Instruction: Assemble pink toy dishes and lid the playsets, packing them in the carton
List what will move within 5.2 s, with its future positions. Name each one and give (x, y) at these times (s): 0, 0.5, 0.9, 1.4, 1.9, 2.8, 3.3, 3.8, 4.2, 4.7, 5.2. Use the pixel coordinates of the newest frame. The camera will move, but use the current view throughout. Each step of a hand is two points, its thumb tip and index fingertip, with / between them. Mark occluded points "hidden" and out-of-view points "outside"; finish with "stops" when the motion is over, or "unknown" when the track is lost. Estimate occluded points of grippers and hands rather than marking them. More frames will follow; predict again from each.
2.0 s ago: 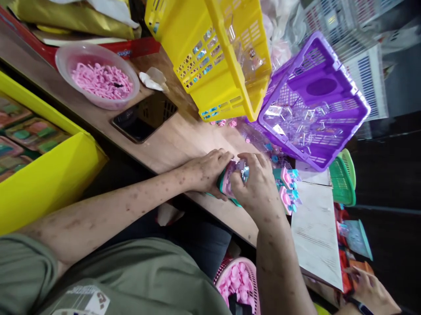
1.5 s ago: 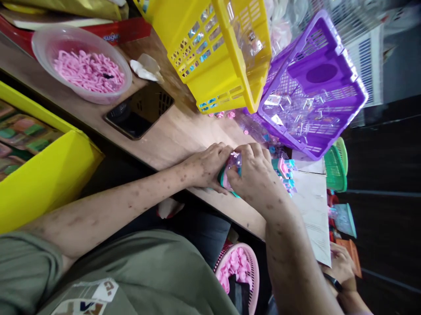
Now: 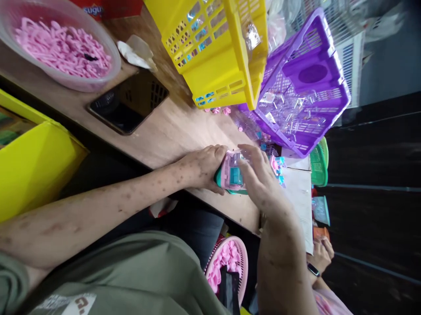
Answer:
pink and teal toy playset: (230, 171) (223, 166) (203, 134) stops
pink and teal toy playset: hidden (244, 189) (246, 181) (240, 181) (235, 183) (239, 185) (238, 185) (237, 185) (237, 184) (234, 168) (229, 156)
clear plastic lid: (237, 169) (237, 166) (216, 126) stops
clear plastic lid: hidden hidden hidden hidden (302, 114) (271, 179) (256, 185) (252, 183) (250, 184) (242, 165) (240, 151)
left hand: (220, 193)/(227, 157) (216, 184)/(228, 146) (229, 185)/(250, 154) (226, 197)/(247, 155) (222, 198)/(242, 160) (227, 202)/(250, 161) unknown
right hand: (243, 157)/(236, 149) (257, 139)/(241, 138) (256, 172)/(257, 159) (282, 105)/(289, 97) (315, 100)/(332, 86) (278, 178)/(272, 164) (256, 181)/(254, 164) (250, 181)/(249, 163) (246, 179)/(244, 163) (251, 160)/(260, 141) (276, 188)/(274, 185)

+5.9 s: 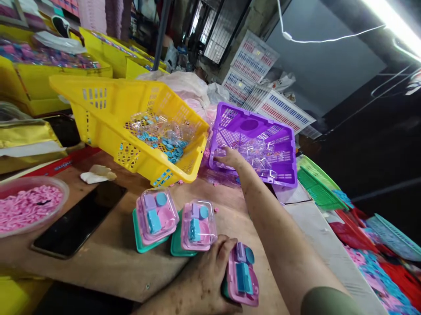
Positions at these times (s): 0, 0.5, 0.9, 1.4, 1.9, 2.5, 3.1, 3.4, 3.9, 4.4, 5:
pink and teal toy playset: (241, 276) (234, 274) (234, 276) (235, 278) (237, 274) (238, 275) (236, 271) (235, 270) (235, 274) (236, 276) (219, 248)
clear plastic lid: hidden hidden hidden (225, 158) (235, 192) (264, 288) (241, 276) (240, 271) (236, 275) (237, 275) (227, 242)
left hand: outside/(237, 240) outside/(237, 242) (237, 314)/(237, 243) outside/(237, 246) outside/(233, 237) (236, 312)/(234, 239) (236, 309)/(233, 238) (236, 309)/(233, 242) (236, 308)/(234, 248) outside/(235, 252) outside
right hand: (213, 159)/(221, 148) (235, 152)/(239, 145) unknown

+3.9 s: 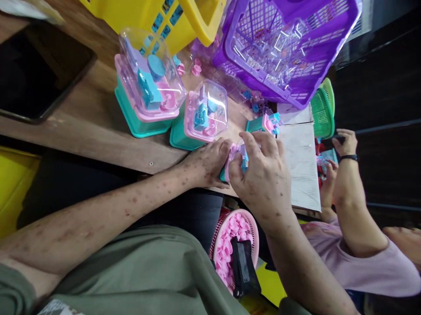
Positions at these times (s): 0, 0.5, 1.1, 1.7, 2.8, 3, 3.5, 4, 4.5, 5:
pink and teal toy playset: (233, 164) (233, 166) (224, 143) (227, 120) stops
pink and teal toy playset: (263, 125) (263, 125) (263, 125) (238, 169) (241, 176) (241, 174) (233, 169) (235, 170) (239, 170) (239, 170)
clear plastic lid: (241, 160) (241, 162) (233, 140) (234, 113) stops
clear plastic lid: hidden hidden hidden hidden (316, 24) (303, 147) (263, 148) (272, 146) (262, 171) (258, 170)
left hand: (226, 185)/(236, 147) (229, 188)/(236, 151) (220, 190)/(204, 189) (227, 190)/(237, 149) (244, 196)/(243, 148) (243, 196)/(243, 151) (233, 190)/(245, 152) (234, 191)/(246, 152) (230, 191)/(242, 150) (231, 191)/(240, 152)
right hand: (237, 153)/(233, 130) (238, 155)/(232, 140) (259, 114)/(263, 97) (267, 181)/(258, 186) outside/(310, 4) (313, 136)/(286, 123) (252, 144)/(255, 143) (266, 145)/(273, 133) (278, 160)/(261, 143) (255, 164)/(253, 148)

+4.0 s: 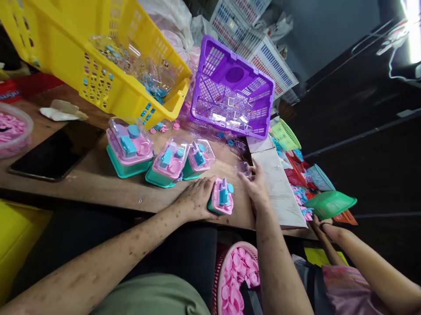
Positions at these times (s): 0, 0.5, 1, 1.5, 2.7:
clear plastic lid: (244, 171) (226, 192) (226, 192) (224, 193) (229, 196)
right hand: (238, 171)/(243, 161) (232, 181)/(223, 171) (223, 187)/(218, 175) (223, 188)/(218, 178) (226, 192)/(223, 183)

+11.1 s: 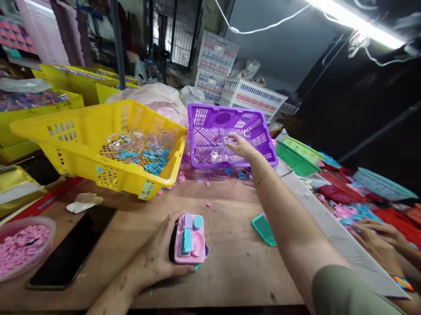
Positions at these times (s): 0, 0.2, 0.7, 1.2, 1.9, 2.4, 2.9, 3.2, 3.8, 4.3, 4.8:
pink and teal toy playset: (189, 240) (192, 240) (193, 239) (191, 236) (193, 237) (194, 235) (195, 233) (197, 235) (193, 233) (160, 231) (160, 231)
pink and teal toy playset: hidden hidden hidden hidden (257, 249) (257, 249) (257, 249) (257, 249) (257, 249) (255, 242) (219, 247)
clear plastic lid: hidden (220, 147) (230, 141) (227, 231) (230, 232) (187, 232) (192, 229) (191, 233) (197, 226) (162, 221) (162, 221)
right hand: (223, 144)/(223, 143) (213, 141)/(218, 140) (223, 140)/(230, 136) (221, 218)/(218, 213) (220, 227)/(222, 213) (169, 224)/(170, 211) (175, 229)/(174, 213) (171, 232)/(169, 217) (188, 221)/(184, 208) (249, 244)/(250, 227) (230, 165)/(228, 163)

